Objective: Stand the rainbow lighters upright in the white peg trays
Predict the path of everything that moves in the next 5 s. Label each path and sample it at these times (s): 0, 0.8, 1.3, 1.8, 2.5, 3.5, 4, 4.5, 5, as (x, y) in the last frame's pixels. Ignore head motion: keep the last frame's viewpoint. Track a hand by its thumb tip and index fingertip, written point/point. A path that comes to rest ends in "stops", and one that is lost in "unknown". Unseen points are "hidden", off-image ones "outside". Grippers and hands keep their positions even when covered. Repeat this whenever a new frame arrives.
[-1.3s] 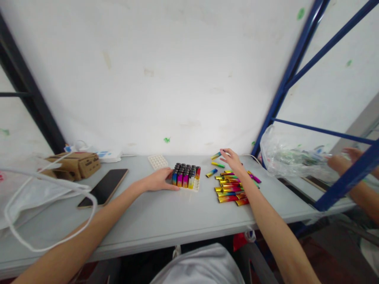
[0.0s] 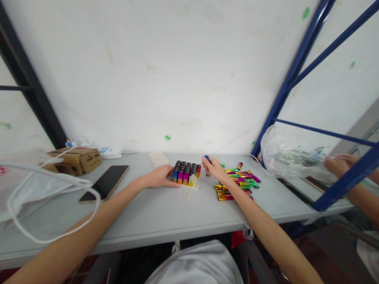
blue-gold lighter: hidden hidden hidden (211, 171) (215, 154) (210, 158) (207, 160) (202, 169) (198, 173)

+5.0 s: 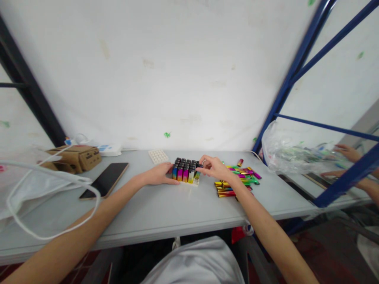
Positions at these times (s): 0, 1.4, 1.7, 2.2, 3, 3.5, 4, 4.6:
green-gold lighter: hidden (215, 154) (215, 154) (212, 157) (200, 172) (197, 174) stops
right hand: (197, 170)/(200, 168) (216, 146)/(216, 150) (214, 147)/(214, 153) (205, 154)/(210, 161) (198, 170)/(200, 166) (197, 175)/(200, 169) (212, 155)/(211, 154) (223, 183)/(219, 172)

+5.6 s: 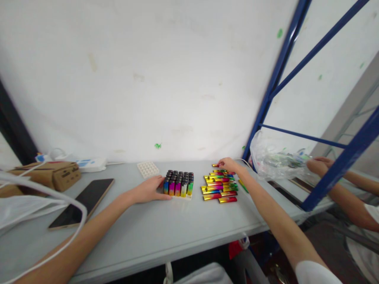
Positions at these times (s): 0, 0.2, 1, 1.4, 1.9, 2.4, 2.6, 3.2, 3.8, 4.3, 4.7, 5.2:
magenta-gold lighter: (217, 166) (219, 167) (209, 157) (200, 160) (203, 169) (198, 167) (200, 174) (189, 190) stops
right hand: (219, 167)/(218, 166) (220, 165)/(218, 164) (208, 155)/(209, 159) (199, 157)/(197, 162) (201, 162)/(205, 172) (195, 164)/(195, 167) (195, 168)/(197, 168) (190, 184)/(192, 181) (190, 184)/(192, 183) (190, 185)/(192, 183) (190, 184)/(192, 183) (204, 162)/(205, 167)

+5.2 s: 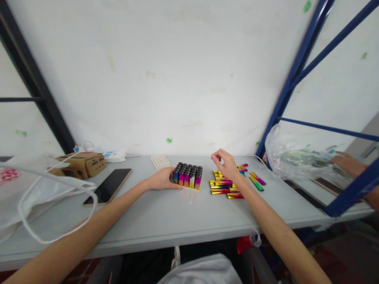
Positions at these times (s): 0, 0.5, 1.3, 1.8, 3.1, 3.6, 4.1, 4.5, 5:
white peg tray filled with lighters: (188, 182) (194, 161) stops
white peg tray: (160, 163) (160, 163) (174, 172) (193, 176) (196, 181) stops
magenta-gold lighter: (198, 181) (204, 159) stops
green-gold lighter: hidden hidden hidden (228, 166) (214, 162) (208, 162) (193, 169) (189, 170) (188, 169)
left hand: (183, 187)/(182, 176) (193, 167)/(186, 161) (178, 183)/(176, 178) (187, 181)/(188, 168) (187, 189)/(186, 175) (191, 190)/(188, 177) (190, 190)/(189, 177) (190, 190)/(187, 180) (190, 189)/(187, 180)
right hand: (213, 157)/(214, 161) (226, 152)/(226, 156) (227, 165)/(224, 164) (232, 167)/(228, 165) (207, 159)/(213, 169) (204, 161)/(206, 167) (192, 169)/(195, 173) (188, 173)/(192, 172) (220, 168)/(219, 167)

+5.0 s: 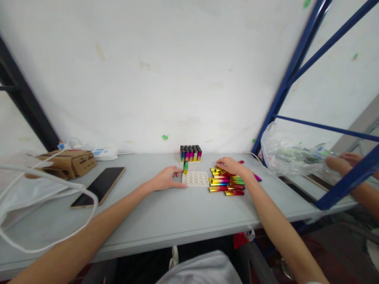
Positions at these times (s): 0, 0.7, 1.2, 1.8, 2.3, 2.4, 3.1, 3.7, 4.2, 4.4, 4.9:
magenta-gold lighter: (219, 166) (212, 157) (208, 159) (200, 163) (189, 170) (188, 170) stops
green-gold lighter: hidden hidden hidden hidden hidden hidden hidden (219, 167) (216, 161) (213, 155) (212, 155)
right hand: (217, 165)/(215, 165) (209, 153)/(211, 157) (202, 156)/(206, 165) (197, 162)/(200, 167) (187, 170)/(189, 171) (186, 170)/(189, 170) (224, 166)/(221, 165) (225, 170)/(222, 168) (220, 163)/(220, 160) (215, 156)/(216, 155) (210, 151)/(208, 152)

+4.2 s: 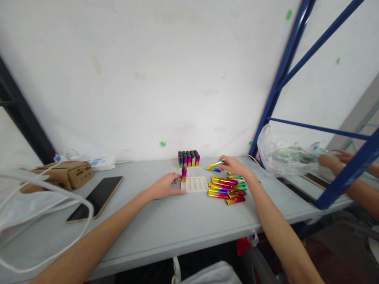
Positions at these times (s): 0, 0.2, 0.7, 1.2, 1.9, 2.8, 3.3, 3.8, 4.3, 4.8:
green-gold lighter: (215, 165) (212, 159) (210, 160) (210, 165) (189, 177) (184, 177) stops
blue-gold lighter: (216, 170) (216, 170) (216, 170) (216, 170) (216, 170) (213, 168) (204, 167) (201, 167) (201, 166) (188, 178)
right hand: (219, 167)/(218, 164) (214, 160)/(214, 159) (208, 156)/(207, 156) (203, 162)/(210, 171) (188, 174)/(194, 180) (214, 171)/(214, 169) (201, 162)/(203, 166) (195, 166)/(199, 172) (195, 165)/(198, 170) (186, 178)/(191, 182)

